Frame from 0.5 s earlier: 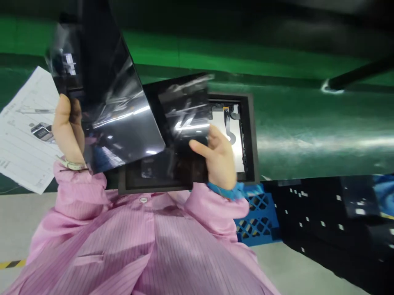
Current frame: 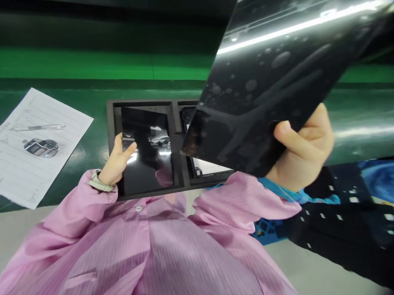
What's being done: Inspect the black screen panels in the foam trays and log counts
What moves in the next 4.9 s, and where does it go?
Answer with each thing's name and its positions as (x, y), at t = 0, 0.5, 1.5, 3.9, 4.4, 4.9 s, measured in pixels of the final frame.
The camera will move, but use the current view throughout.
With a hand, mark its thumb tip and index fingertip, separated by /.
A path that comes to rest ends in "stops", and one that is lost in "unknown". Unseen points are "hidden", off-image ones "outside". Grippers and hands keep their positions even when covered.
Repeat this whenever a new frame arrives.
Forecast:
black screen panel: (147, 149) (145, 156) (139, 179) stops
black screen panel: (274, 82) (153, 118) (151, 119) (135, 117) (129, 117) (129, 118)
right hand: (273, 123)/(292, 99) (175, 136)/(179, 113) (180, 173)/(172, 171) (210, 72)/(200, 72) (187, 158)/(183, 166) (190, 157)/(186, 163)

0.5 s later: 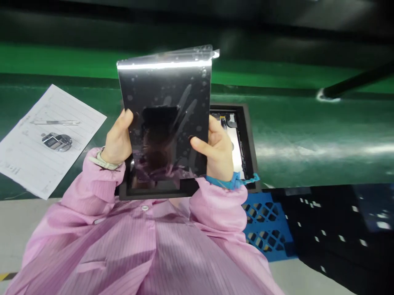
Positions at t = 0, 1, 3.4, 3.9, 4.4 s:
black screen panel: (155, 156) (150, 179) stops
black screen panel: (167, 119) (168, 120) (152, 117) (146, 116) (147, 117)
right hand: (190, 139)/(194, 115) (196, 177)/(186, 175) (240, 74)/(229, 73) (207, 163)/(202, 170) (209, 163)/(205, 168)

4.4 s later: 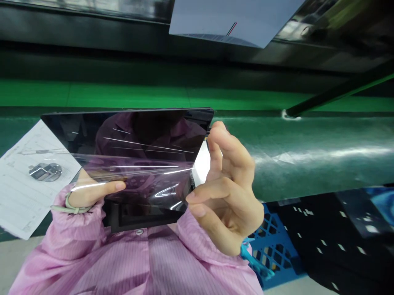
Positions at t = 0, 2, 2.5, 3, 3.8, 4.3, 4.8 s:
black screen panel: (137, 153) (145, 164) (150, 157) (156, 150) (154, 146) (161, 145) (155, 162)
left hand: (130, 182)/(130, 164) (130, 158)/(137, 157) unknown

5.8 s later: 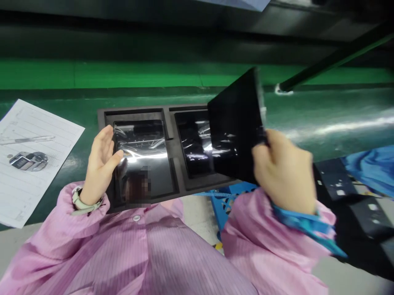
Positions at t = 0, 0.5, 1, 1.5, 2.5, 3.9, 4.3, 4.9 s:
black screen panel: (143, 160) (142, 195) hidden hidden hidden hidden hidden hidden
black screen panel: (237, 127) (151, 130) (129, 126) (146, 138) (140, 138) (124, 121) (130, 123) (133, 119)
left hand: (125, 151)/(112, 126) (121, 133)/(130, 126) (125, 135)/(120, 130) (131, 132)/(132, 132) unknown
right hand: (254, 150)/(247, 144) (181, 150)/(173, 138) (125, 187)/(124, 183) (167, 118)/(169, 119) (128, 184)/(133, 168) (119, 189)/(116, 185) (197, 140)/(180, 135) (188, 146)/(175, 145)

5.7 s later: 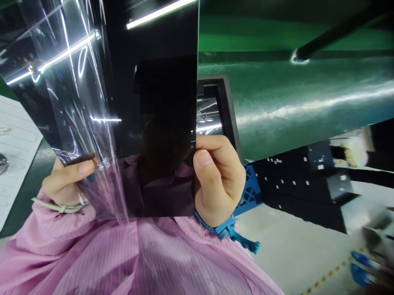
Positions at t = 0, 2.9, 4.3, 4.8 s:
black screen panel: (114, 98) (58, 134) (61, 138) (56, 138)
left hand: (90, 159)/(95, 158) (34, 162)/(32, 141) (39, 161)/(20, 120) unknown
right hand: (199, 152)/(182, 150) (149, 131)/(147, 136) (149, 136)/(151, 142) (150, 132)/(151, 140)

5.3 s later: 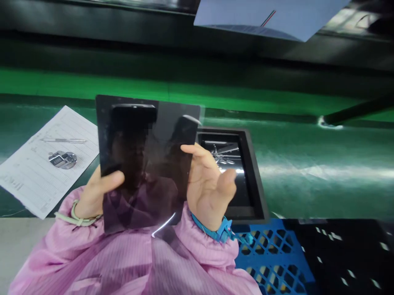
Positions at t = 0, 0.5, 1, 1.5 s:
black screen panel: (147, 162) (160, 159) (159, 160) (130, 166)
right hand: (217, 166)/(183, 151) (194, 186)/(202, 198) (196, 185)/(202, 196) (198, 166)/(216, 151)

